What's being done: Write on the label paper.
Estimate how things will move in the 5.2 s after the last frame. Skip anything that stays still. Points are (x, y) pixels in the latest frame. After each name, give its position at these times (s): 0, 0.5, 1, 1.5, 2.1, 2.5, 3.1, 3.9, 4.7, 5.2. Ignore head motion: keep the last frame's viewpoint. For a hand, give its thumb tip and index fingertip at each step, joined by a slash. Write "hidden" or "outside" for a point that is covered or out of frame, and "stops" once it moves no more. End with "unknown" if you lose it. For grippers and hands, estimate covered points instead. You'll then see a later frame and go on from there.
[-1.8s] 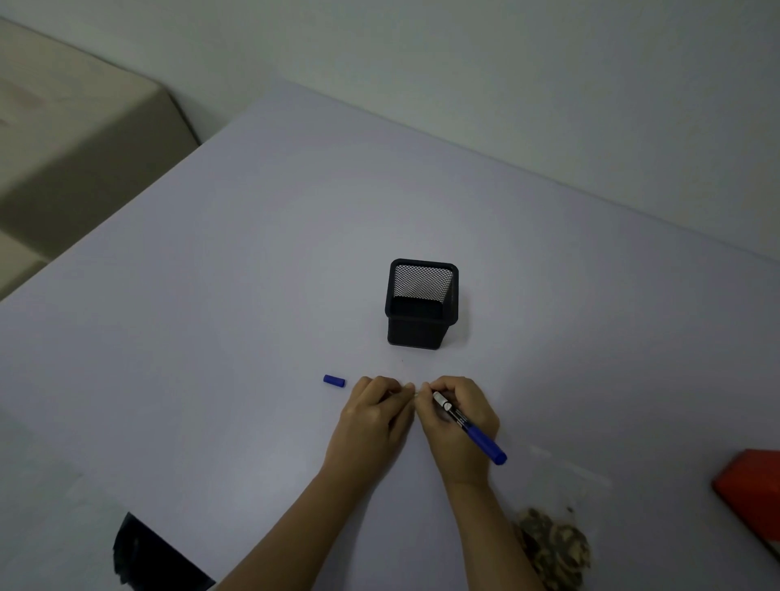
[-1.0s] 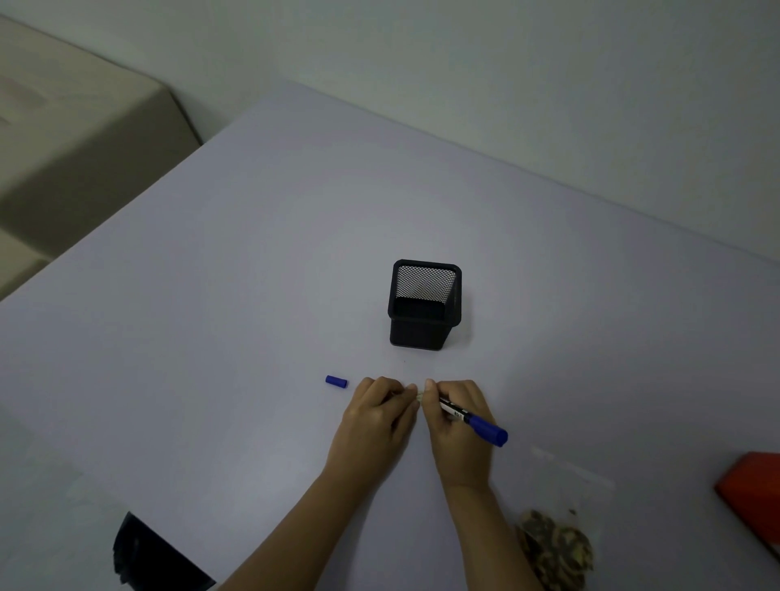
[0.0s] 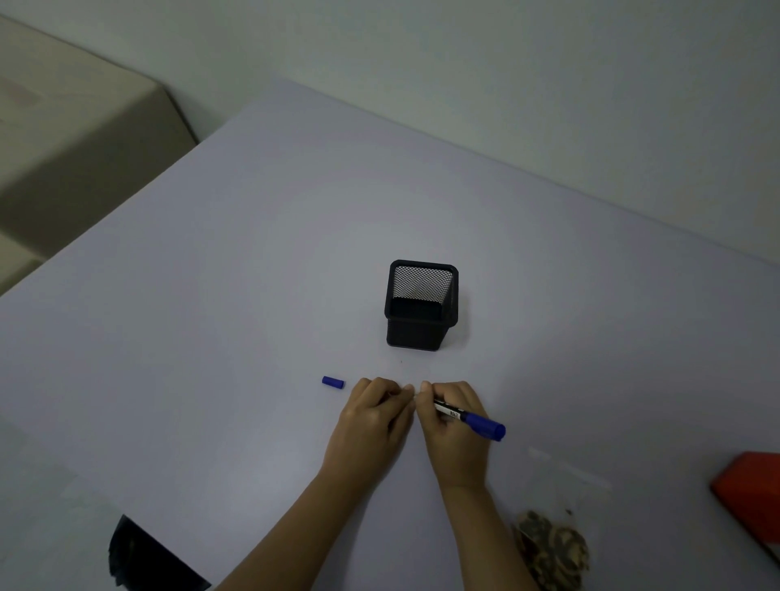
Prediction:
blue marker pen: (466, 418) (466, 419) (468, 412) (468, 413) (467, 415) (470, 412) (467, 413) (512, 406) (531, 420) (503, 418)
small blue pen cap: (333, 383) (333, 383) (333, 383) (333, 383) (333, 383) (333, 383) (333, 383) (333, 383) (333, 383) (395, 402)
left hand: (412, 401)/(410, 392) (414, 402)/(411, 393) (413, 400)/(410, 391) (412, 400)/(410, 391) (411, 400)/(409, 391) (411, 400)/(409, 390) (411, 399)/(409, 389) (411, 399)/(408, 389) (336, 389)/(339, 365) (385, 395)/(405, 394)
right hand: (426, 386)/(422, 401) (424, 386)/(421, 399) (430, 386)/(425, 403) (427, 389)/(423, 405) (426, 387)/(421, 403) (431, 385)/(426, 402) (429, 386)/(424, 400) (469, 367)/(465, 373) (515, 398)/(488, 398) (490, 412)/(453, 395)

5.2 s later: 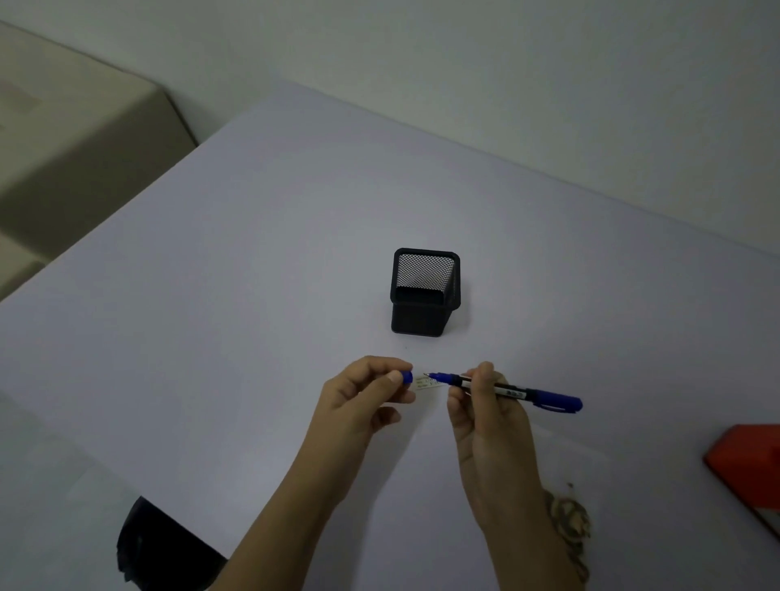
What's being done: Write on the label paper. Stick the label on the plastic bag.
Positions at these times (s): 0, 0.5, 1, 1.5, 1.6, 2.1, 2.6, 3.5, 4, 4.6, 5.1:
blue marker pen: (507, 391) (484, 385) (476, 378) (471, 353) (484, 329) (424, 275) (432, 278) (440, 284) stops
small blue pen cap: (405, 378) (399, 375) (404, 380) (408, 364) (418, 338) hidden hidden hidden hidden hidden hidden
small written label sticker: (427, 381) (427, 381) (427, 381) (427, 381) (427, 381) (427, 381) (427, 381) (429, 386) (453, 395) (690, 505) (775, 559)
left hand: (394, 373)/(414, 371) (407, 373)/(415, 365) (405, 377)/(414, 372) (410, 362)/(414, 340) (406, 338)/(390, 286) (425, 320)/(412, 249) (422, 319)/(410, 238) (418, 395)/(415, 381) (441, 391)/(447, 387) (620, 465)/(648, 463) (674, 473)/(706, 457)
right hand: (498, 374)/(460, 370) (469, 366)/(449, 370) (460, 361)/(442, 369) (505, 340)/(483, 330) (526, 318)/(503, 309) (420, 259)/(427, 272) (436, 252)/(453, 218) (440, 387)/(441, 380) (468, 393)/(470, 374) (660, 485)/(675, 438) (727, 517)/(763, 478)

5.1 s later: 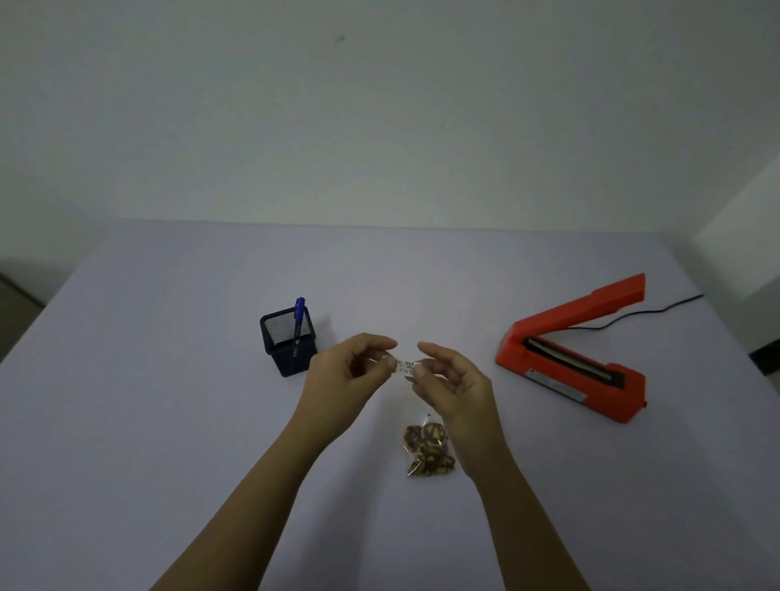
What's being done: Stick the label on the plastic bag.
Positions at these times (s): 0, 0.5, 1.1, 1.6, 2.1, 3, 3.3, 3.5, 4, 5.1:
small written label sticker: (406, 367) (404, 368) (402, 374) (391, 363) (257, 402) (366, 400) (414, 415) (419, 414) (430, 406) (430, 407)
white label backing paper: hidden hidden hidden (401, 368) (318, 397) (310, 409) stops
left hand: (395, 360)/(399, 347) (397, 361)/(402, 360) (392, 365)/(397, 363) (378, 362)/(385, 363) (246, 406)/(256, 405) (366, 400)/(373, 400) (396, 420)/(410, 415) (406, 411)/(404, 404) (418, 404)/(413, 395) (419, 401)/(413, 393)
right hand: (417, 366)/(417, 344) (416, 364)/(415, 341) (411, 363)/(412, 340) (410, 359)/(410, 340) (331, 388)/(325, 386) (382, 416)/(369, 399) (418, 416)/(414, 413) (426, 414)/(422, 414) (434, 407)/(436, 405) (434, 408)/(437, 409)

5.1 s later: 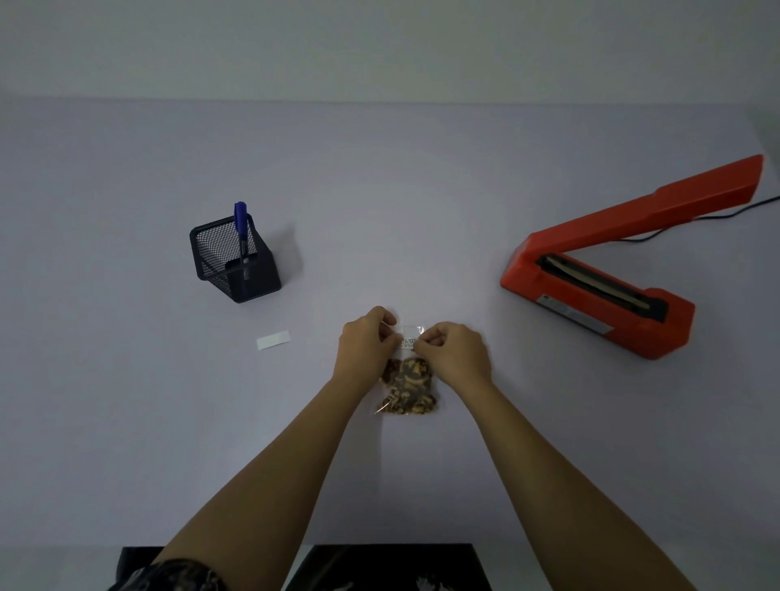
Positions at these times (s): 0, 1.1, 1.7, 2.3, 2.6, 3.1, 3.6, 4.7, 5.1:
left hand: (398, 333)/(392, 323) (387, 346)/(393, 332) (393, 351)/(398, 333) (388, 346)/(390, 331) (388, 345)/(391, 330) (384, 346)/(387, 330) (389, 352)/(391, 338) (406, 371)/(390, 348) (409, 360)/(381, 326)
right hand: (416, 342)/(419, 343) (431, 354)/(415, 337) (432, 354)/(412, 338) (432, 353)/(418, 334) (432, 354)/(414, 337) (431, 353)/(418, 336) (433, 355)/(415, 337) (419, 374)/(430, 343) (420, 362)/(442, 323)

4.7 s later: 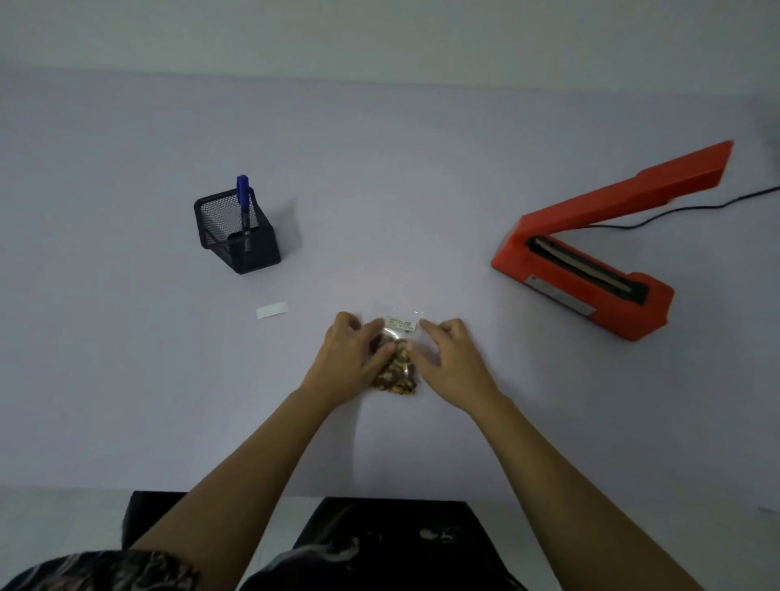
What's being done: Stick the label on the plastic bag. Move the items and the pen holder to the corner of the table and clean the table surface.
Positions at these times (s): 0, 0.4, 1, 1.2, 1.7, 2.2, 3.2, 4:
blue marker pen: (245, 213) (245, 213) (245, 213) (245, 213) (245, 213) (245, 213) (290, 122) (347, 42)
small written label sticker: (400, 325) (402, 312) (404, 113) (407, 92) (400, 85) stops
clear plastic bag of dried slices: (396, 359) (403, 344) (400, 155) (402, 130) (400, 120) stops
black mesh pen holder: (238, 230) (238, 230) (238, 230) (238, 230) (238, 230) (238, 230) (290, 151) (345, 78)
left hand: (395, 345)/(382, 324) (399, 336)/(374, 303) (390, 145)/(368, 123) (393, 118)/(374, 104) (392, 107)/(371, 97) (302, 81)/(279, 66) (316, 135)/(272, 116) (370, 67)/(326, 32)
right hand: (408, 349)/(421, 321) (409, 338)/(432, 302) (410, 141)/(428, 123) (413, 116)/(427, 101) (413, 107)/(423, 95) (350, 143)/(354, 118) (355, 179)/(375, 154) (360, 179)/(383, 151)

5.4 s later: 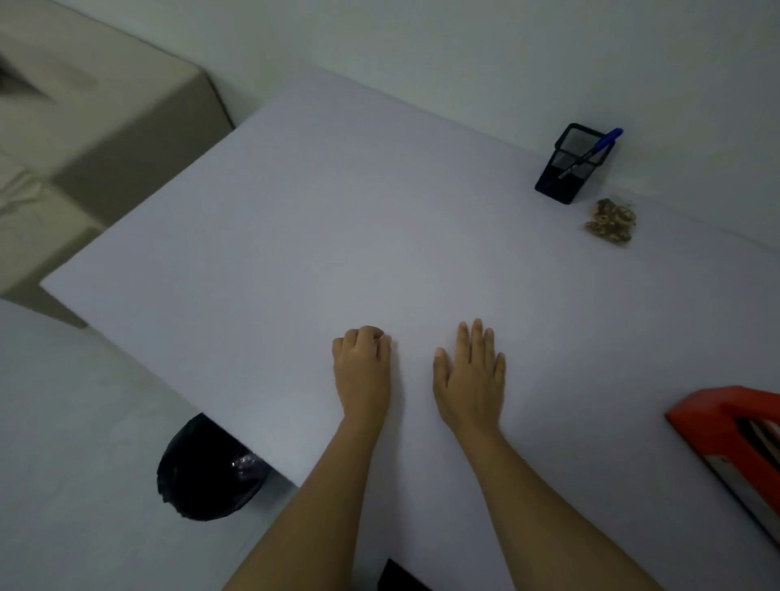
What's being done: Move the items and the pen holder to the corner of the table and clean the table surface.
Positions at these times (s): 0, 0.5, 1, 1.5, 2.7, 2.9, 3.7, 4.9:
white label backing paper: (378, 338) (67, 415) (133, 459) hidden hidden hidden hidden hidden
red heat sealer: (737, 445) (737, 445) (737, 445) (737, 445) (737, 445) (737, 445) (737, 445) outside
left hand: (376, 338)/(375, 339) (79, 390)/(80, 403) (128, 453)/(140, 445) (201, 467)/(208, 461) outside (129, 326)/(147, 289) outside/(770, 414) outside/(747, 305)
right hand: (439, 352)/(462, 324) (147, 421)/(167, 385) (217, 445)/(242, 419) (267, 457)/(276, 430) (24, 346)/(73, 296) (232, 366)/(293, 322) outside outside

